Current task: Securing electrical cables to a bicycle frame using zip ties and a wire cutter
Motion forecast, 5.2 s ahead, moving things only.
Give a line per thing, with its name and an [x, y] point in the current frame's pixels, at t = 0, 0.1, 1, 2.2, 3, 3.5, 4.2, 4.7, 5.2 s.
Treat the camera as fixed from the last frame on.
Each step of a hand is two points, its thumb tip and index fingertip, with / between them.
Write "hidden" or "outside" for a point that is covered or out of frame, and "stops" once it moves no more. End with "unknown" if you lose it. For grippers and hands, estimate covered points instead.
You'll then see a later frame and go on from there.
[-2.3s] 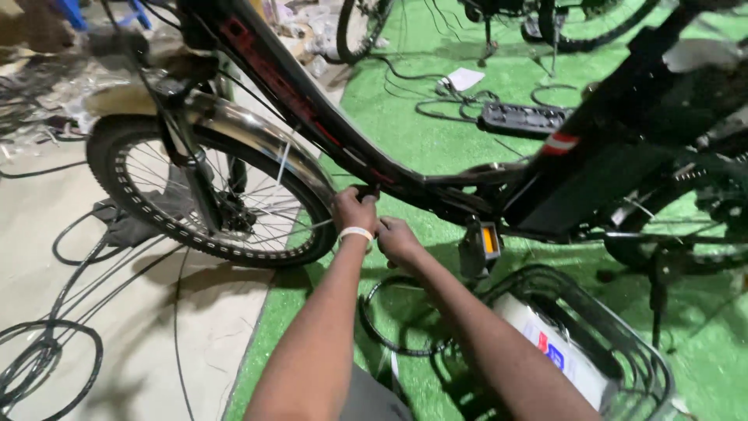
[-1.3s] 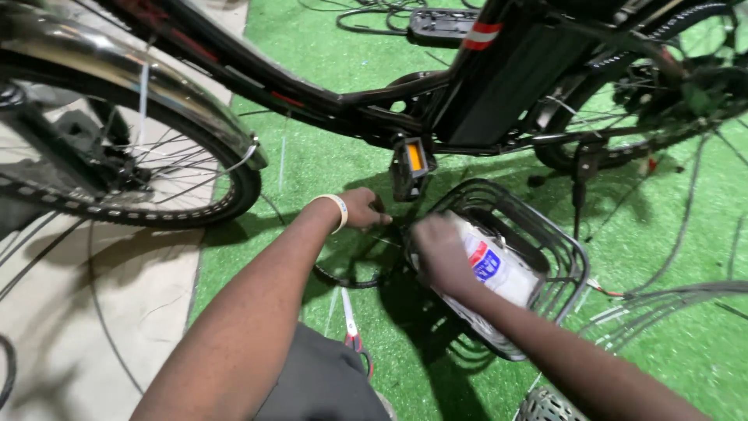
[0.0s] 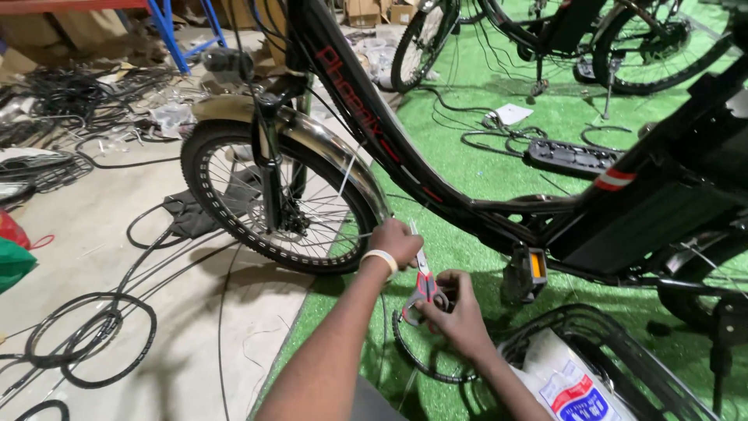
red-handled scissors: [425, 284] [424, 271] [391, 199] [376, 159] [373, 161] [409, 255] [438, 244] [434, 227] [427, 223]
left hand: [416, 246]/[417, 258] [416, 223]/[412, 230] [351, 160]/[347, 153] [354, 157]/[352, 154] [352, 156]/[349, 153] [390, 198]/[398, 202] [416, 218]/[412, 215] [415, 217]/[417, 213] [417, 217]/[422, 214]
right hand: [416, 306]/[440, 280] [427, 283]/[452, 265] [408, 210]/[412, 216] [397, 174]/[403, 188] [392, 179]/[402, 191] [414, 261]/[417, 275] [444, 262]/[463, 269] [443, 244]/[459, 252] [438, 244]/[452, 252]

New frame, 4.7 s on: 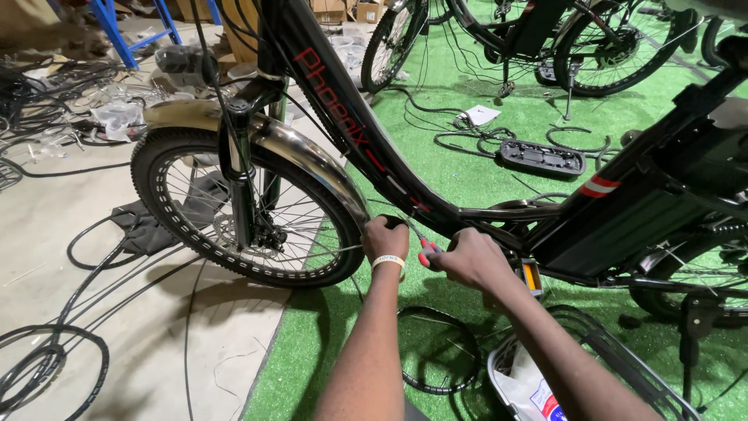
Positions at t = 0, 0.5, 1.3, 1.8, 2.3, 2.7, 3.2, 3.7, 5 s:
red-handled scissors: [427, 247] [420, 243] [424, 276] [432, 271] [417, 253] [412, 251] [417, 263] stops
right hand: [432, 260]/[448, 266] [427, 260]/[441, 267] [428, 286]/[440, 300] [437, 284]/[445, 295] [422, 265]/[432, 274] [415, 262]/[423, 278] [421, 281]/[428, 292] [421, 279]/[435, 282] [416, 283]/[431, 289]

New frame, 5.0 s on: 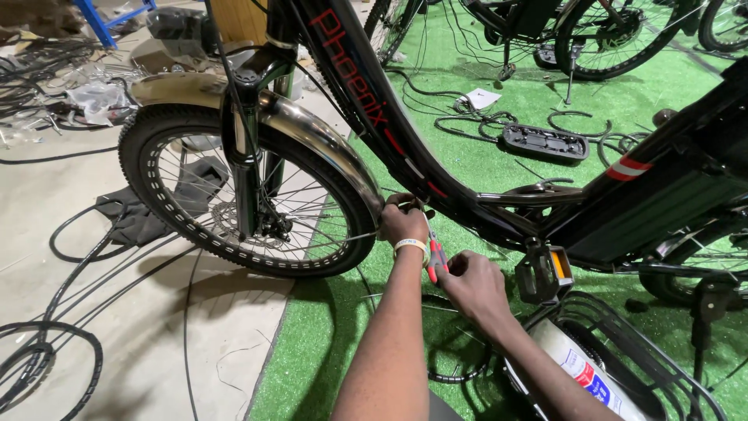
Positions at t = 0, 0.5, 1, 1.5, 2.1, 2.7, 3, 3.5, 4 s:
red-handled scissors: [436, 256] [435, 253] [456, 301] [582, 332] [631, 346] [646, 335] [635, 338] [611, 383] [612, 379]
white plastic bag of zip ties: [581, 374] [581, 374] [581, 374] [581, 374] [581, 374] [581, 374] outside [709, 399] [698, 384]
black wire basket: [598, 363] [598, 363] [598, 363] [598, 363] [598, 363] [598, 363] [598, 363] [598, 363] [642, 390]
left hand: [413, 208]/[416, 198] [409, 210]/[417, 202] [433, 253]/[432, 255] [497, 276]/[490, 256] [498, 266]/[491, 263] [561, 320]/[549, 317] [619, 397]/[609, 384] outside outside
right hand: [435, 271]/[448, 277] [434, 269]/[447, 275] [463, 313]/[470, 331] [586, 332]/[610, 340] [681, 360]/[671, 346] [702, 346]/[675, 330] [697, 349]/[681, 344] [667, 368]/[647, 368] [693, 344]/[677, 328]

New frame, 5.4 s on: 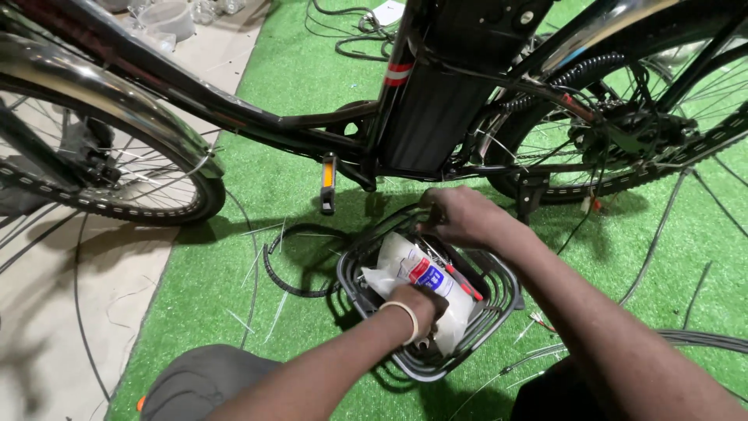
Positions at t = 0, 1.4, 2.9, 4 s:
white plastic bag of zip ties: [421, 284] [412, 298] [416, 285] [416, 285]
black wire basket: [428, 292] [432, 290] [445, 288] [445, 288]
white zip tie: hidden hidden [316, 216] [319, 199]
left hand: [428, 322]/[427, 311] [367, 280]/[367, 286] [291, 215]/[299, 221] [287, 165]/[290, 159]
right hand: [427, 232]/[423, 213] [434, 257]/[439, 253] [328, 229]/[336, 223] [318, 209]/[314, 213]

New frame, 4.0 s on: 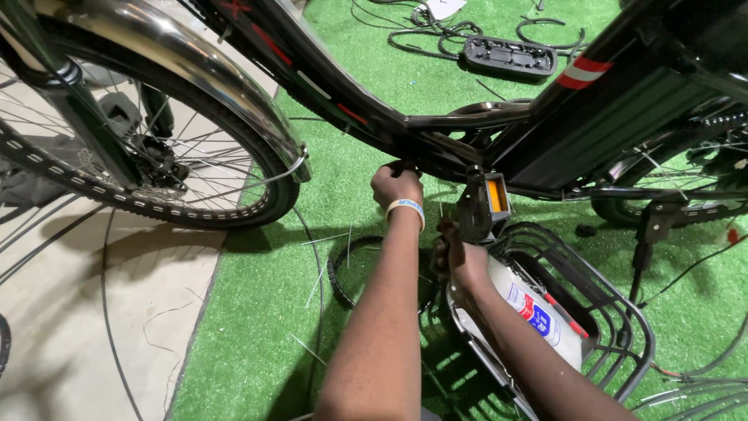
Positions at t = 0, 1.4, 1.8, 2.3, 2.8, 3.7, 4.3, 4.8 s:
white zip tie: [442, 215] hidden [440, 239] [437, 245] [440, 239] [446, 231] [427, 249] [428, 237]
right hand: [441, 227]/[435, 232] [456, 221]/[447, 237] [434, 198]/[422, 199] [433, 196]/[420, 199] [445, 186]/[430, 196] [445, 187]/[439, 190] [432, 210]/[432, 219] [435, 196]/[432, 200]

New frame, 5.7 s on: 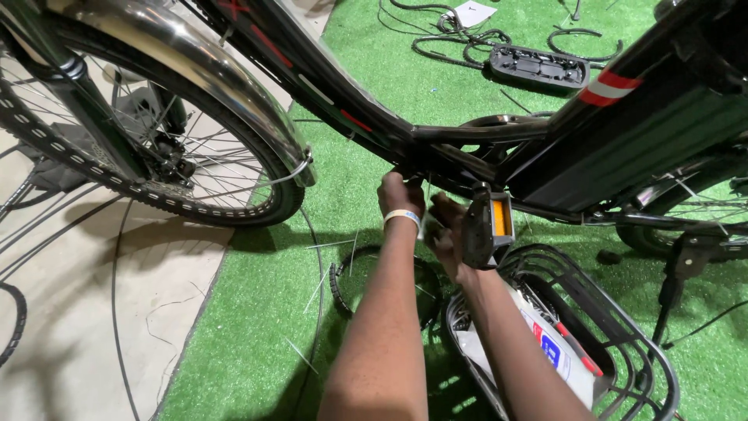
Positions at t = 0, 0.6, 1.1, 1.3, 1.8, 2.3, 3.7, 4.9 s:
white zip tie: [425, 208] [426, 188] [430, 187] [432, 188] [432, 192] [434, 193] [428, 221] [433, 204]
left hand: [409, 177]/[411, 170] [406, 198]/[415, 195] [410, 198]/[418, 197] [411, 202]/[412, 202] [413, 203]/[409, 207] [415, 201]/[412, 206] [414, 220]/[427, 212] [421, 221]/[414, 225]
right hand: [461, 198]/[448, 208] [432, 190]/[423, 197] [428, 208]/[427, 198] [430, 208]/[432, 197] [443, 208]/[433, 205] [438, 205]/[446, 210] [440, 223]/[439, 219] [435, 186]/[427, 197]

